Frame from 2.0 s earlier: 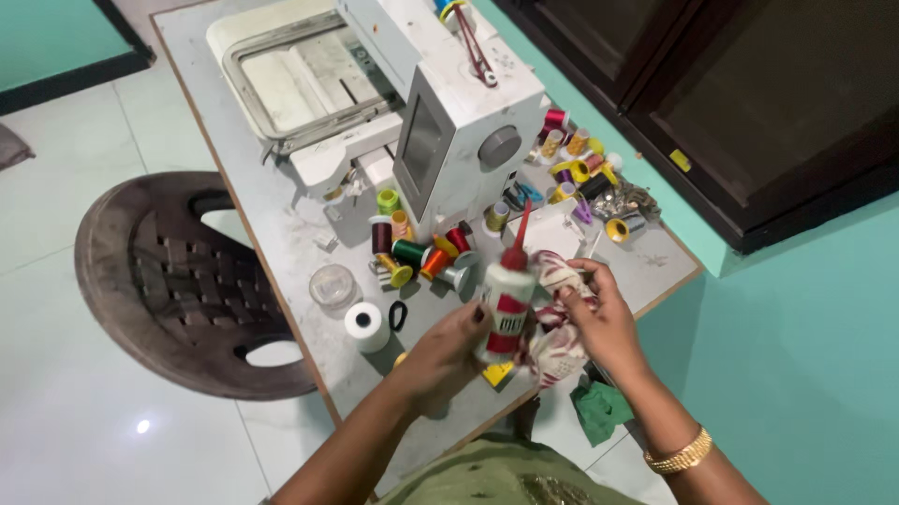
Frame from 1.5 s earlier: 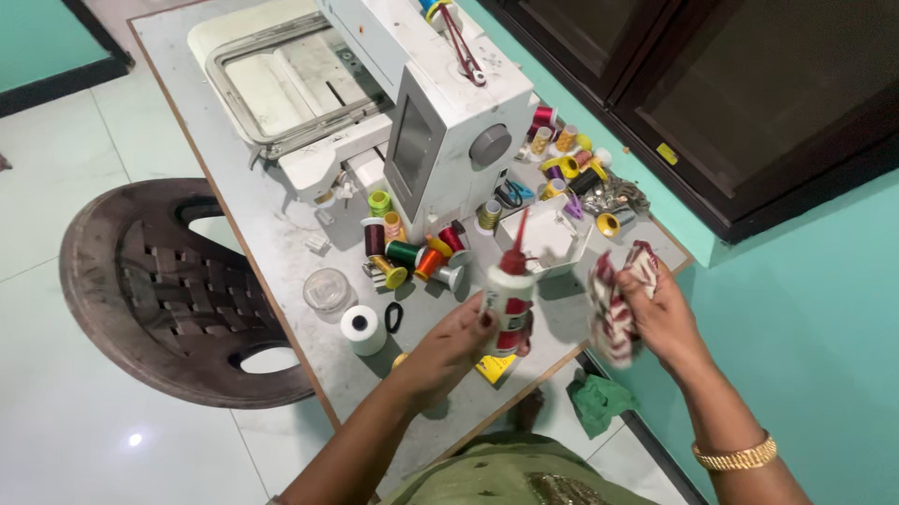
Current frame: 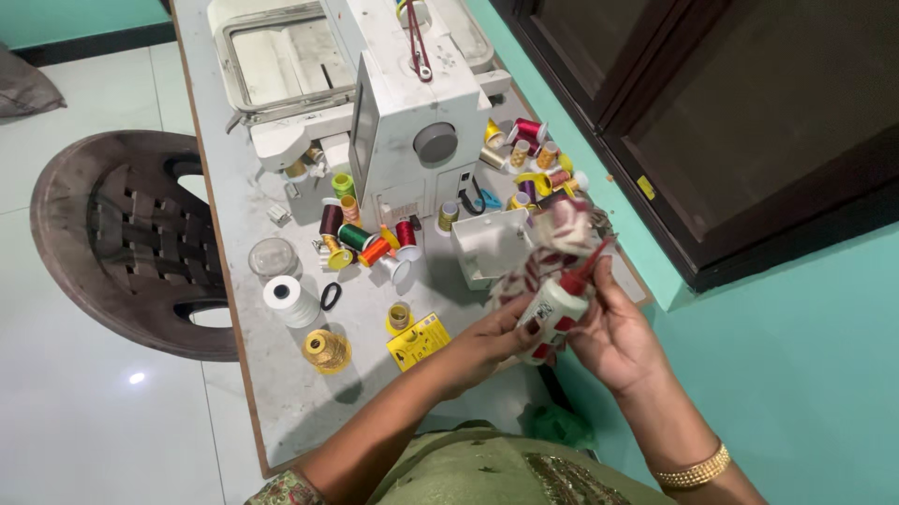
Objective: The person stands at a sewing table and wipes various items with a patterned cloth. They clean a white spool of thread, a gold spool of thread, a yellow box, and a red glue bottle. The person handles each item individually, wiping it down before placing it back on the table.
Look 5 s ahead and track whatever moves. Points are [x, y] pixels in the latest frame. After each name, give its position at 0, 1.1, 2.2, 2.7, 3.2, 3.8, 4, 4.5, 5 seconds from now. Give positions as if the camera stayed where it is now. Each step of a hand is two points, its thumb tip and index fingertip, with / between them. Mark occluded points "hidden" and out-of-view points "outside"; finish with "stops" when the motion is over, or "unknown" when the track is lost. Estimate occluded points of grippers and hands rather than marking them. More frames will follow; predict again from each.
white glue bottle with red nozzle: [553, 311] [527, 297] [518, 309] [516, 285] [513, 277] [526, 288] [502, 275] [507, 248] [460, 213]
red and white patterned cloth: [551, 250] [508, 243] [493, 249] [536, 330] [552, 252] [566, 300] [536, 332] [536, 240] [486, 332]
left hand: [533, 326]/[557, 305] [514, 300]/[536, 292] [495, 293]/[532, 314] [518, 300]/[514, 283] [519, 295]/[514, 274] [517, 294]/[536, 272] [491, 279]/[519, 270] [507, 267]/[517, 267] [444, 224]/[463, 201]
right hand: [608, 268]/[575, 259] [557, 295]/[560, 249] [547, 296]/[554, 259] [562, 284]/[566, 264] [551, 309]/[555, 270] [559, 292]/[575, 274] [556, 295]/[556, 269] [535, 284]/[543, 247] [527, 339]/[508, 295]

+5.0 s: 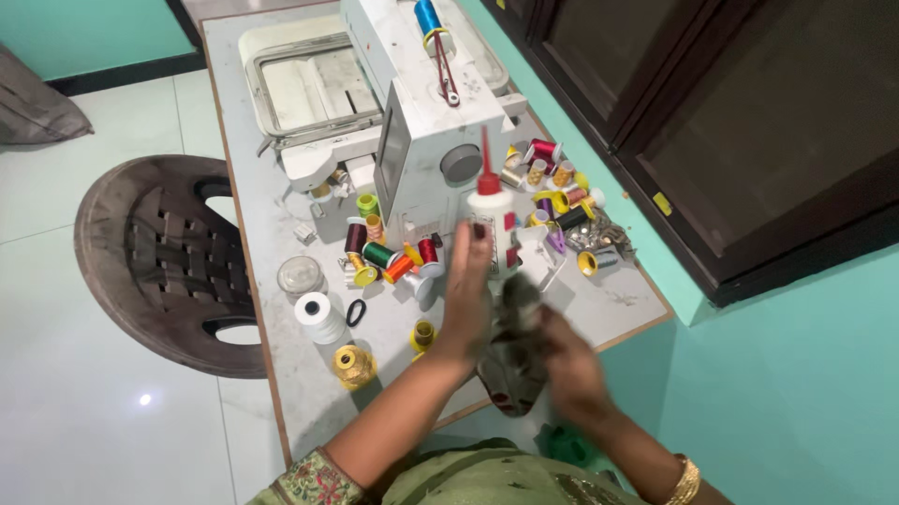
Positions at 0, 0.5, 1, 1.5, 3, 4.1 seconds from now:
white glue bottle with red nozzle: [490, 227] [525, 269] [509, 253] [517, 285] [569, 322] [520, 308]
red and white patterned cloth: [513, 344] [554, 314] [534, 269] [539, 319] [569, 287] [561, 293]
left hand: [477, 238]/[491, 216] [514, 277]/[515, 233] [492, 241]/[473, 224] [495, 249]/[513, 257] [553, 346]/[579, 301] [524, 323]/[518, 281]
right hand: [553, 350]/[533, 307] [558, 287]/[540, 255] [507, 307]/[534, 248] [515, 354]/[507, 318] [607, 257]/[546, 273] [562, 288]/[557, 273]

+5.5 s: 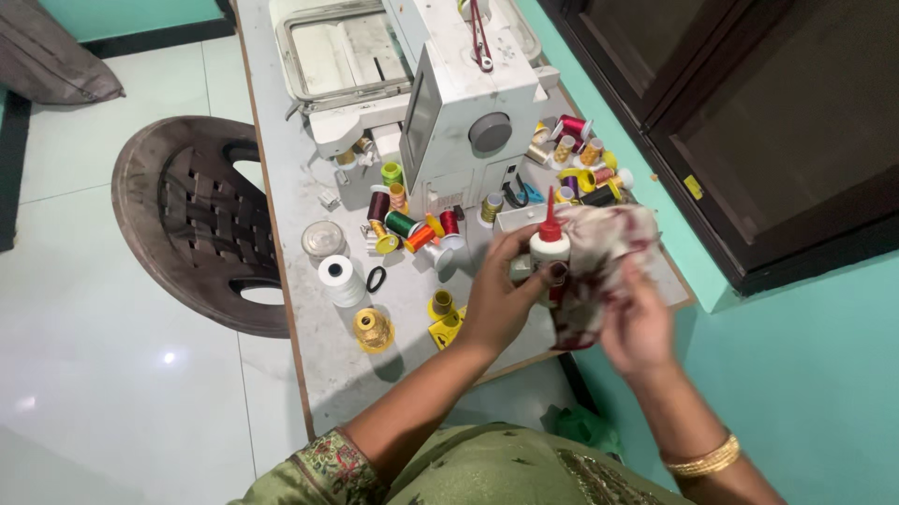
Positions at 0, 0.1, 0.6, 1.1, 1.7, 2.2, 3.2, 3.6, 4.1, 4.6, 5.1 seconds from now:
white glue bottle with red nozzle: [551, 261] [545, 254] [514, 228] [545, 269] [536, 261] [543, 273] [551, 286] [557, 279] [547, 278] [532, 258] [547, 248]
red and white patterned cloth: [601, 267] [586, 268] [581, 291] [582, 313] [590, 293] [601, 262] [628, 262] [638, 286] [623, 280] [580, 285] [594, 289]
left hand: [554, 270]/[541, 226] [555, 269]/[540, 226] [514, 234]/[513, 196] [545, 266]/[547, 224] [535, 278]/[530, 233] [546, 288]/[542, 232] [553, 294]/[550, 228] [562, 292]/[551, 233] [560, 292]/[568, 252] [549, 276]/[525, 223] [558, 262]/[535, 209]
right hand: [627, 265]/[606, 250] [582, 276]/[573, 265] [570, 310]/[556, 289] [570, 273]/[539, 266] [568, 284]/[556, 272] [559, 288]/[571, 261] [575, 294]/[586, 251] [590, 282]/[610, 263] [577, 286]/[598, 261] [571, 298]/[578, 266] [574, 299]/[569, 266]

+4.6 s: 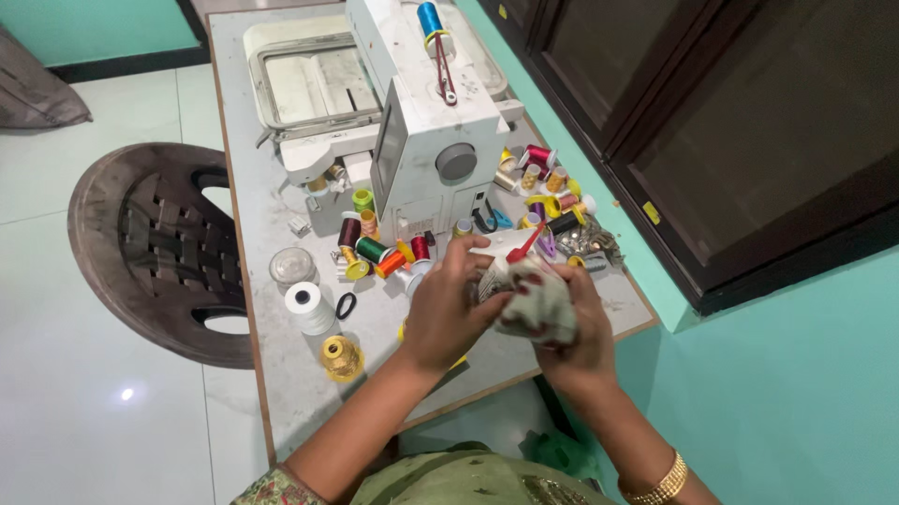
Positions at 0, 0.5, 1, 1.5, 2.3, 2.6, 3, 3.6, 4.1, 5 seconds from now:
white glue bottle with red nozzle: [497, 278] [511, 268] [516, 277] [401, 292] [377, 314] [377, 323] stops
red and white patterned cloth: [537, 303] [555, 308] [528, 345] [517, 337] [591, 344] [591, 348] [559, 340] [547, 341] [540, 326] [458, 317]
grey thread spool with yellow base: [589, 261] [589, 261] [589, 261] [589, 261] [589, 261] [589, 261] [589, 261] [589, 261] [598, 265] [557, 242]
left hand: [509, 295]/[484, 244] [514, 281]/[493, 230] [503, 296]/[505, 250] [399, 304]/[395, 279] [394, 318]/[377, 298] [391, 315]/[375, 285] [444, 263]/[433, 253] [532, 324]/[525, 332] [522, 303]/[535, 312] [426, 282]/[456, 282]
right hand: [529, 316]/[534, 284] [536, 318]/[532, 286] [518, 303]/[502, 301] [506, 317]/[498, 315] [628, 322]/[607, 317] [618, 331]/[608, 336] [588, 336]/[577, 335] [581, 323]/[568, 326] [588, 273]/[603, 262] [581, 257]/[569, 237]

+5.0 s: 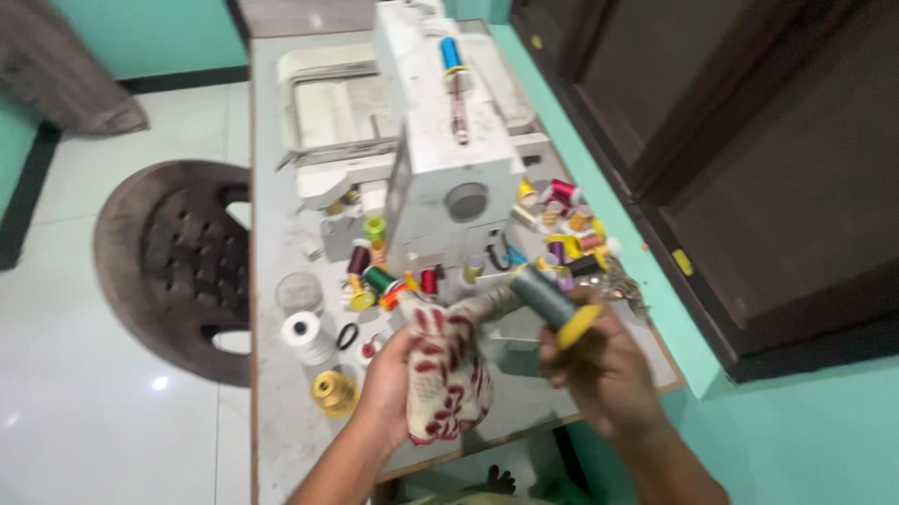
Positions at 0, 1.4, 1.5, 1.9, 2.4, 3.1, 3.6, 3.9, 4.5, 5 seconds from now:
red and white patterned cloth: [447, 368] [406, 423] [426, 433] [408, 428] [445, 430] [430, 413] [462, 343] [464, 341] [481, 345] [482, 323]
grey thread spool with yellow base: [552, 303] [537, 418] [549, 346] [553, 330] [547, 347] [563, 339] [499, 343] [517, 359] [527, 354] [546, 348]
left hand: [416, 328]/[448, 330] [518, 354]/[512, 387] [523, 369]/[515, 402] [519, 366]/[512, 396] [524, 349]/[544, 362] [425, 371]/[402, 351] [469, 359]/[456, 300] [480, 362]/[473, 317] [489, 355]/[485, 331] [482, 352]/[498, 350]
right hand: [577, 321]/[568, 297] [575, 394]/[569, 393] [586, 345]/[576, 349] [582, 336]/[573, 333] [575, 339]/[555, 335] [567, 331]/[549, 342] [504, 349]/[499, 341] [527, 343]/[506, 352] [542, 343]/[508, 358] [563, 344]/[530, 359]

